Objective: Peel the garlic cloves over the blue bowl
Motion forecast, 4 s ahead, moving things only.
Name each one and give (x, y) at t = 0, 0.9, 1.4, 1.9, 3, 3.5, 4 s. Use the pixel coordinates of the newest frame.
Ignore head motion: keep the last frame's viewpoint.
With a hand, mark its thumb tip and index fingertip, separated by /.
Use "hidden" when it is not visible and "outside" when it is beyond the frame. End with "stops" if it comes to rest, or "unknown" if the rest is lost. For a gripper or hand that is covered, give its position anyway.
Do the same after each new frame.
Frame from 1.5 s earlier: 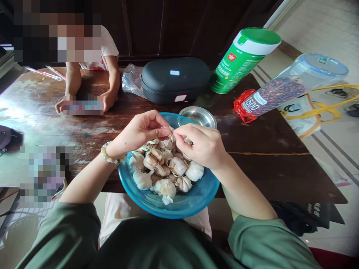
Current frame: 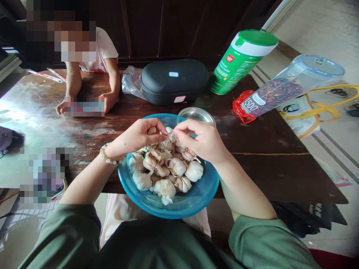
blue plastic bowl of garlic: (168, 168) (168, 168) (170, 171) (168, 151) (168, 146) stops
small garlic clove: (171, 134) (168, 139) (166, 145) (163, 122) (166, 125) (170, 126) (165, 127)
garlic clove: (152, 130) (154, 136) (148, 145) hidden hidden (154, 128) hidden
left hand: (169, 138)/(166, 136) (169, 143)/(164, 145) (167, 152)/(163, 152) (164, 127)/(161, 125) (164, 131)/(162, 132) (168, 132)/(165, 134) (167, 131)/(163, 131)
right hand: (176, 133)/(175, 136) (173, 140)/(171, 142) (172, 146)/(167, 148) (169, 123)/(164, 125) (170, 129)/(170, 133) (176, 123)/(175, 127) (170, 128)/(167, 128)

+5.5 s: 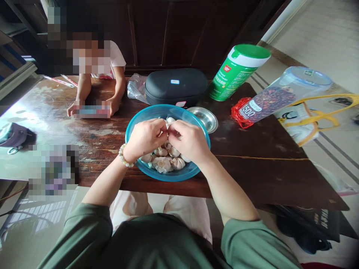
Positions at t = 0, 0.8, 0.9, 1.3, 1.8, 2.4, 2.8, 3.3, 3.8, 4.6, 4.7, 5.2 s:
garlic clove: hidden hidden hidden (157, 122) (161, 120) (165, 126) (167, 128) (166, 125) (167, 125) (168, 125) (168, 125) (170, 130)
left hand: (163, 133)/(163, 134) (165, 125)/(159, 131) (164, 125)/(162, 127) (161, 129)/(167, 116) (168, 124)/(163, 119) (166, 123)/(167, 128) (168, 125)/(168, 130) (165, 123)/(165, 130) (169, 126)/(169, 130) (168, 129)/(166, 124) (170, 130)/(166, 124) (173, 135)/(169, 128)
right hand: (171, 132)/(171, 137) (173, 124)/(173, 128) (173, 123)/(173, 128) (167, 132)/(163, 127) (168, 131)/(164, 127) (170, 130)/(167, 126) (174, 128)/(170, 133) (178, 126)/(173, 128) (172, 127)/(171, 132) (176, 128)/(171, 125) (174, 129)/(169, 127) (176, 129)/(174, 133)

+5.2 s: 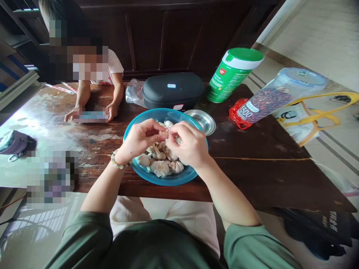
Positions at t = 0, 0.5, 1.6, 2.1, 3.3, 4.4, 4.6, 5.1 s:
garlic clove: (167, 134) (168, 131) (160, 124) (165, 127) (162, 127) (162, 131) stops
left hand: (169, 139)/(165, 132) (167, 138)/(164, 132) (163, 128)/(157, 122) (168, 133)/(164, 128) (165, 131)/(162, 128) (168, 138)/(159, 132) (166, 135)/(160, 133) (164, 134)/(162, 135)
right hand: (172, 133)/(170, 137) (179, 128)/(179, 131) (172, 129)/(170, 135) (170, 130)/(168, 132) (170, 130)/(167, 130) (167, 133)/(170, 140) (168, 132)/(168, 138) (166, 134)/(162, 132)

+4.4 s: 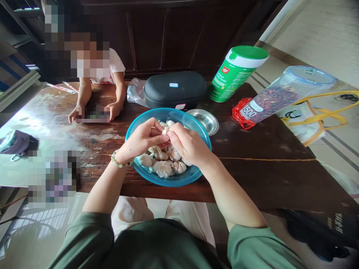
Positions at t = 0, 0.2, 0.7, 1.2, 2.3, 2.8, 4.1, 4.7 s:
left hand: (171, 139)/(162, 133) (169, 136)/(163, 133) (167, 135)/(165, 135) (168, 135)/(164, 135) (171, 136)/(164, 133) (172, 137)/(164, 133) (172, 140)/(163, 133) (166, 132)/(165, 128)
right hand: (170, 134)/(173, 140) (171, 132)/(171, 139) (169, 134)/(165, 133) (170, 133)/(166, 134) (170, 133)/(167, 135) (169, 133)/(167, 136) (173, 133)/(170, 137) (173, 133)/(172, 137)

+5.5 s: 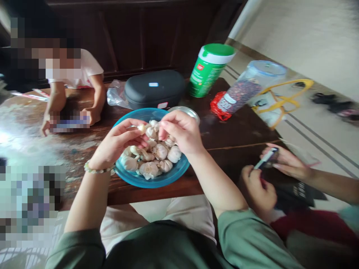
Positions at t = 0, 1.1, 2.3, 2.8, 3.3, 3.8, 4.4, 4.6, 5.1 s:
garlic clove: (141, 128) (144, 132) (145, 133) (145, 135) (145, 133) (143, 130) (145, 131) (141, 127) (140, 131)
left hand: (142, 131)/(145, 126) (144, 135)/(150, 130) (147, 138)/(150, 132) (151, 142)/(149, 134) (148, 139)/(147, 132) (144, 131)/(148, 131) (142, 127)/(145, 129) (137, 123)/(142, 124) (142, 128)/(140, 132)
right hand: (160, 123)/(162, 126) (150, 132)/(147, 132) (151, 132)/(148, 134) (152, 133)/(151, 137) (155, 131)/(154, 135) (153, 130)/(146, 126) (151, 133)/(149, 137) (149, 135)/(149, 140) (147, 134)/(147, 136)

